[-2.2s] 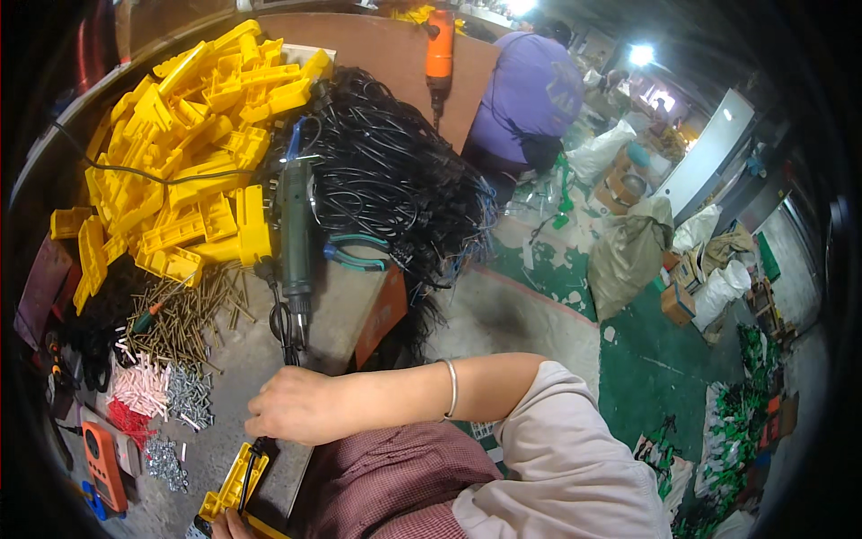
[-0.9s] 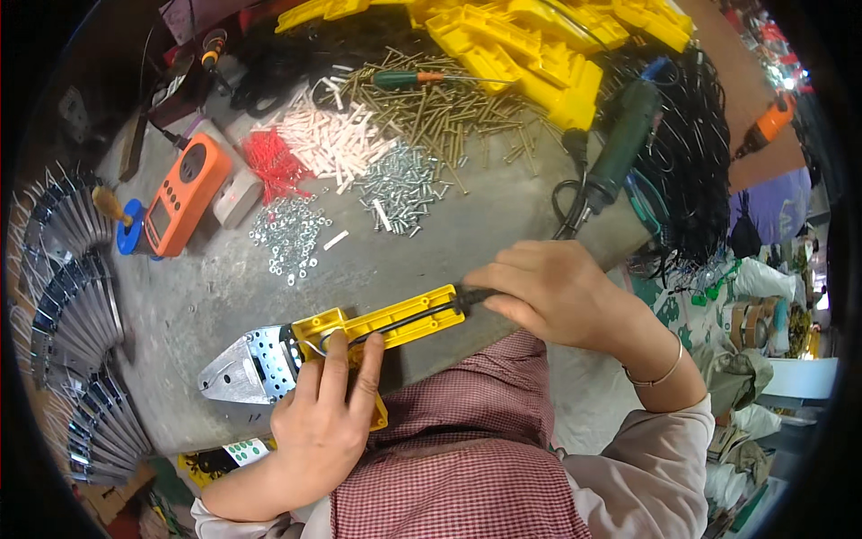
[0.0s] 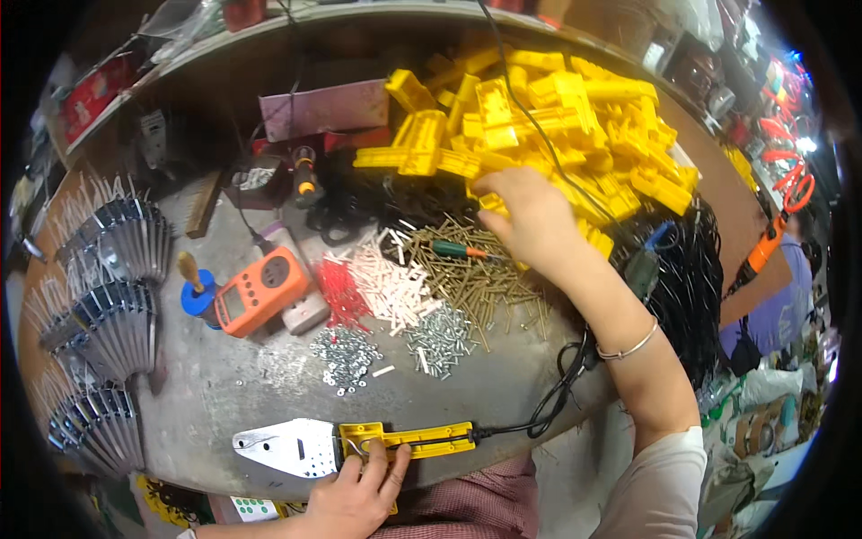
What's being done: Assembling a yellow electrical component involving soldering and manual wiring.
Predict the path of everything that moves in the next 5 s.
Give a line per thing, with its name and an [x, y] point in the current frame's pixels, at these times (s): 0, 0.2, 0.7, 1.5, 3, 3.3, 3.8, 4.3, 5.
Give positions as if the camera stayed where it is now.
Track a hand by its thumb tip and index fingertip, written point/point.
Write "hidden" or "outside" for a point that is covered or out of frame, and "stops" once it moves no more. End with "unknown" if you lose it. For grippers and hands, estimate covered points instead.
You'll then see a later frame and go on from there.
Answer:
yellow pipe welder body with metal heating plate: [358, 445] [359, 448] [364, 442] [361, 443] [311, 440] [308, 442] [309, 440] [328, 469] [356, 504]
yellow plastic housing cover: hidden hidden [619, 83] [541, 432] [365, 452] [364, 456] [359, 440] [368, 471] [386, 490]
left hand: [383, 492]/[401, 448] [385, 500]/[401, 452] [384, 484]/[404, 445] [386, 487]/[404, 445] [382, 511]/[376, 477] [392, 520]/[376, 461] [374, 493]/[354, 460] outside/[354, 469] [375, 530]/[346, 482]
right hand: [484, 214]/[483, 189] [467, 167]/[460, 147] [610, 107]/[597, 93] [473, 424]/[474, 411] [392, 422]/[418, 427] [402, 438]/[402, 431] [380, 404]/[420, 427] [399, 449]/[424, 446] [413, 484]/[449, 456]

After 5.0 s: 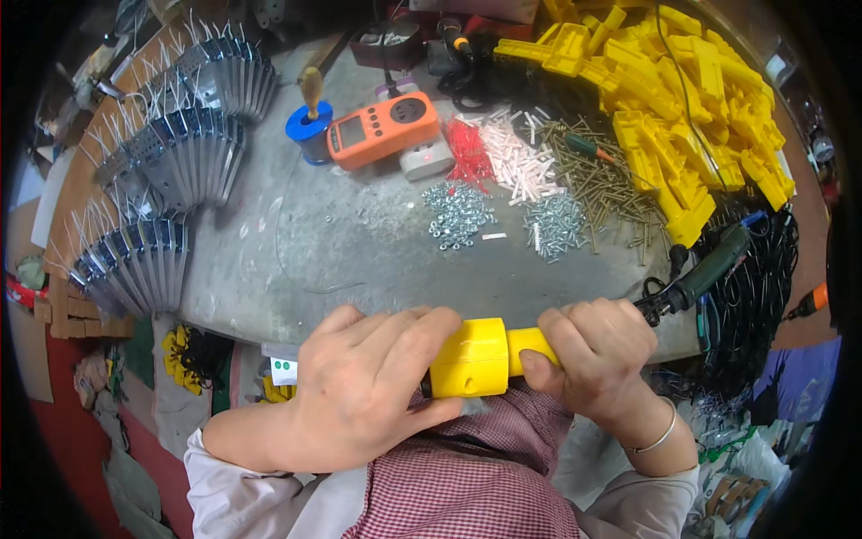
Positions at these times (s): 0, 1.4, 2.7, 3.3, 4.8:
yellow pipe welder body with metal heating plate: [438, 364] [449, 318] [448, 321] [447, 321] [453, 313]
yellow plastic housing cover: [477, 354] [489, 327] [486, 333] [483, 334] [492, 328]
left hand: [444, 404]/[455, 319] [504, 233]/[527, 211] [517, 226]/[533, 214] [516, 222]/[538, 207] [425, 381]/[459, 367]
right hand: [517, 348]/[555, 331] [594, 259]/[586, 250] [566, 361]/[580, 348] [568, 356]/[592, 326] [608, 256]/[615, 254]

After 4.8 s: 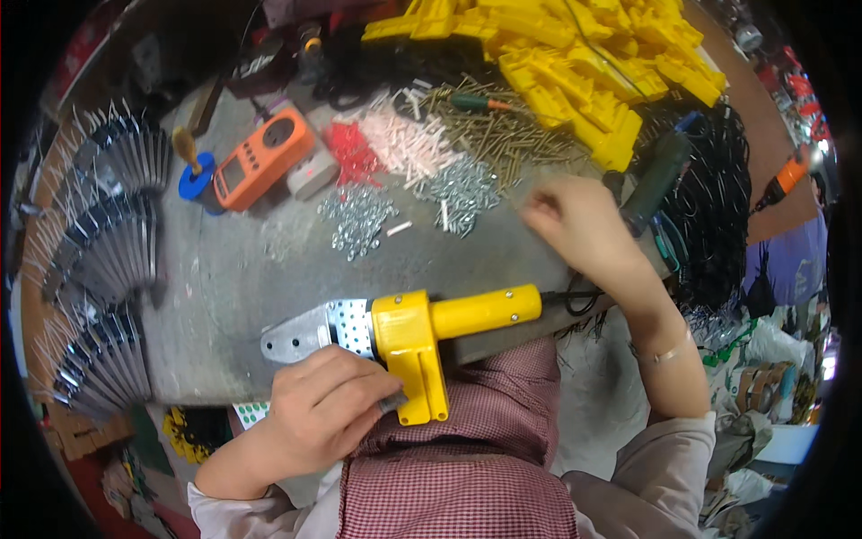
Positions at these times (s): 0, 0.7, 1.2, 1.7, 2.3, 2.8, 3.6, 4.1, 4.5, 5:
yellow pipe welder body with metal heating plate: [373, 327] [376, 332] [376, 332] [397, 338] [410, 326] [389, 331] [396, 338] [399, 334] [403, 330] [400, 338]
yellow plastic housing cover: [415, 331] [426, 335] [426, 335] [433, 381] [473, 318] [497, 318] [404, 320] [402, 315] [406, 318] [413, 323]
dark green electric screwdriver: [657, 181] [657, 181] [657, 181] [657, 181] [657, 181] [695, 196] [593, 276] [607, 322] [574, 340] [297, 293]
long brass screw: hidden [545, 225] [485, 336] [458, 351] hidden hidden hidden hidden hidden hidden
left hand: [371, 402]/[391, 383] [492, 143]/[473, 134] [464, 149]/[478, 134] [444, 334]/[478, 302] [455, 330]/[473, 282] [478, 346]/[478, 317] [486, 352]/[491, 311] [491, 343]/[490, 317] [491, 337]/[491, 321] [449, 412]/[474, 367]
right hand: [529, 211]/[537, 206] [562, 229]/[565, 220] [518, 344]/[518, 331] [467, 352]/[482, 343] [625, 280]/[632, 260] [671, 208]/[697, 182] [679, 367]/[631, 244] [707, 404]/[668, 282] [653, 434]/[637, 302] [395, 372]/[374, 173]

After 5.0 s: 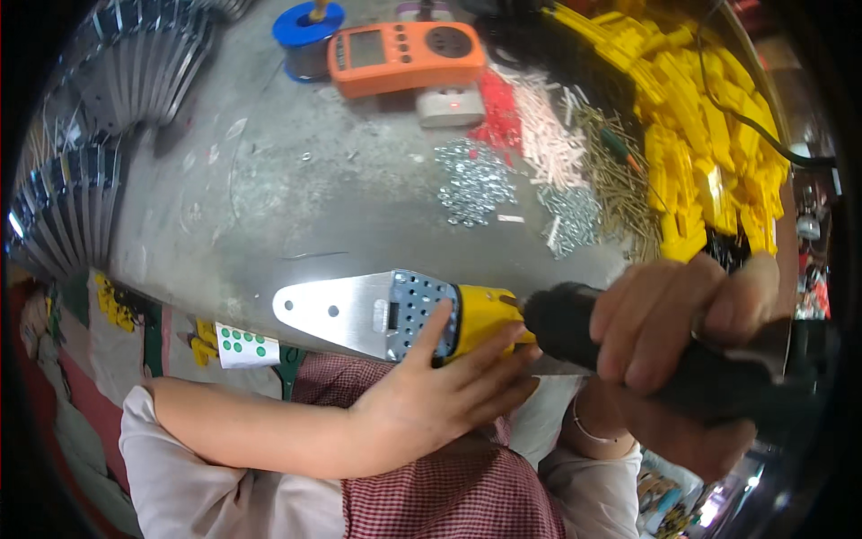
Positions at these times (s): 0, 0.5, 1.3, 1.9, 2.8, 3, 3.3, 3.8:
yellow pipe welder body with metal heating plate: [455, 321] [475, 317] [473, 278] [479, 276] [454, 312] [449, 323] [438, 324] [436, 323]
yellow plastic housing cover: [485, 317] [500, 316] [515, 285] [511, 282] [493, 318] [489, 335] [480, 334] [478, 336]
dark green electric screwdriver: [673, 361] [638, 346] [599, 477] [659, 479] [694, 411] [666, 332] [643, 327] [642, 343]
left hand: [473, 413]/[516, 381] [488, 413]/[521, 377] [510, 349]/[545, 323] [504, 354]/[538, 321] [459, 418]/[502, 369] [432, 369]/[442, 284] [414, 356]/[446, 285] [414, 356]/[444, 284]
right hand: [735, 448]/[727, 278] [715, 410]/[675, 259] [646, 511]/[644, 493] outside/[706, 510] [782, 446]/[790, 394] [729, 329]/[718, 294] [701, 327]/[687, 297] [704, 348]/[691, 315]

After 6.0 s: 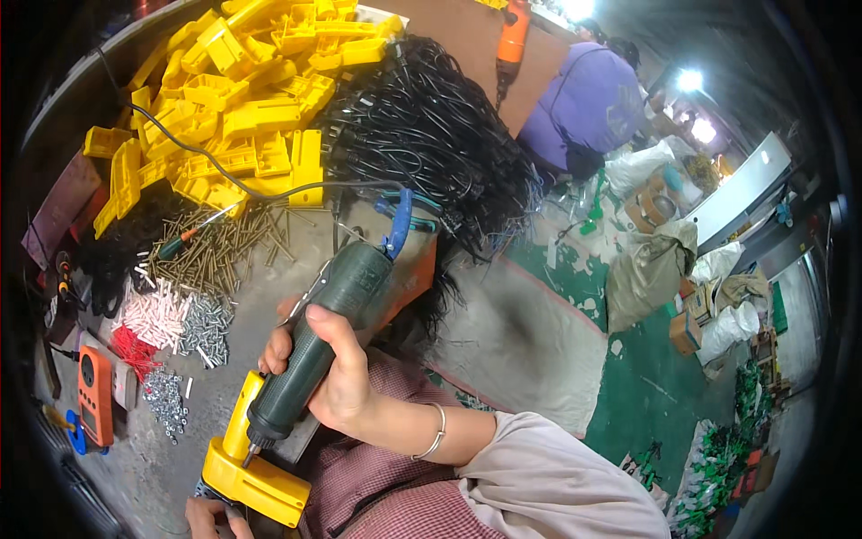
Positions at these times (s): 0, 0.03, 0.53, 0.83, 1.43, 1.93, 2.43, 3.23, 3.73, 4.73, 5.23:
yellow pipe welder body with metal heating plate: [213, 482] [213, 484] [225, 491] [246, 479] [247, 475] [245, 478] [240, 487] [240, 490] [246, 483] [257, 476] [254, 481]
yellow plastic housing cover: [246, 474] [246, 476] [250, 476] [260, 462] [260, 458] [259, 463] [254, 471] [254, 473] [257, 467] stops
dark green electric screwdriver: [317, 344] [315, 346] [305, 377] [318, 358] [315, 361] [311, 368] [311, 367] [309, 376] [308, 370] [290, 332] [275, 337]
left hand: [231, 508]/[224, 509] [233, 509]/[226, 511] [250, 518]/[240, 522] [257, 512]/[245, 512] [256, 513]/[239, 501] [254, 515]/[239, 506] [253, 515]/[239, 507] [252, 521]/[241, 514] [254, 516]/[246, 511] [242, 499]/[229, 497] [238, 501]/[222, 495]
right hand: [316, 309]/[282, 313] [315, 310]/[281, 313] [339, 309]/[295, 320] [346, 282]/[308, 293] [341, 288]/[305, 286] [341, 293]/[302, 297] [343, 287]/[303, 301] [344, 285]/[304, 301] [340, 286]/[305, 297] [307, 257]/[279, 261] [288, 259]/[259, 269]

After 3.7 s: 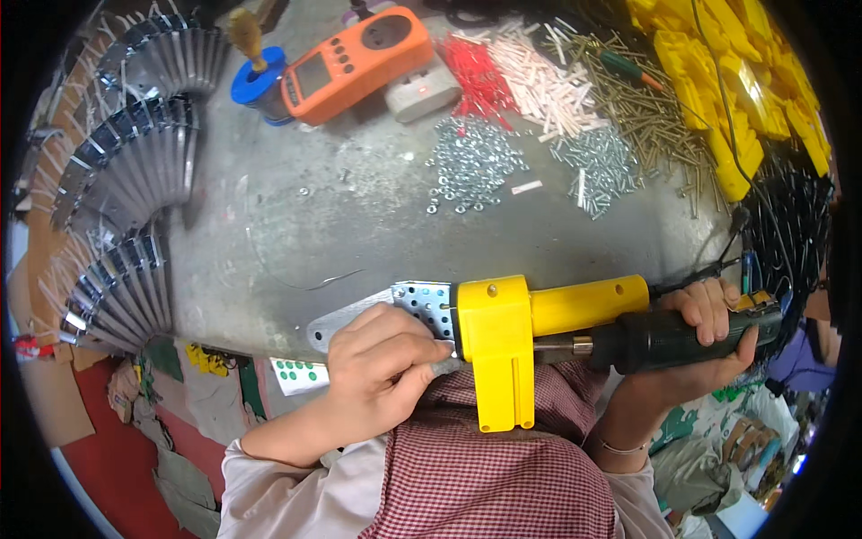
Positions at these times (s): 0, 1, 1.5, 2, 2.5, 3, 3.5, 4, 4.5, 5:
yellow pipe welder body with metal heating plate: [458, 318] [477, 328] [468, 327] [475, 332] [444, 329] [434, 407] [251, 253] [245, 245] stops
yellow plastic housing cover: [502, 326] [514, 335] [507, 334] [510, 337] [494, 338] [489, 409] [266, 221] [266, 217] stops
dark green electric screwdriver: [680, 337] [698, 295] [695, 288] [695, 284] [797, 247] [782, 207] stops
black power cord with plug: [714, 263] [714, 263] [714, 263] [714, 263] [714, 263] [707, 324] [488, 41] [445, 14] stops
left hand: [436, 364]/[435, 353] [443, 336]/[437, 325] [435, 333]/[434, 316] [433, 338]/[449, 312] [424, 376]/[404, 295] [367, 415]/[387, 423] [218, 269]/[217, 246] [216, 256]/[210, 229] [285, 380]/[280, 366] [288, 383]/[282, 359]
right hand: [757, 328]/[737, 298] [767, 286]/[746, 249] [767, 276]/[743, 241] [764, 253]/[738, 230] [809, 254]/[804, 220] [732, 228]/[745, 226] [397, 20]/outside [395, 27]/[389, 9] [388, 194]/[383, 188] [481, 183]/[487, 161]

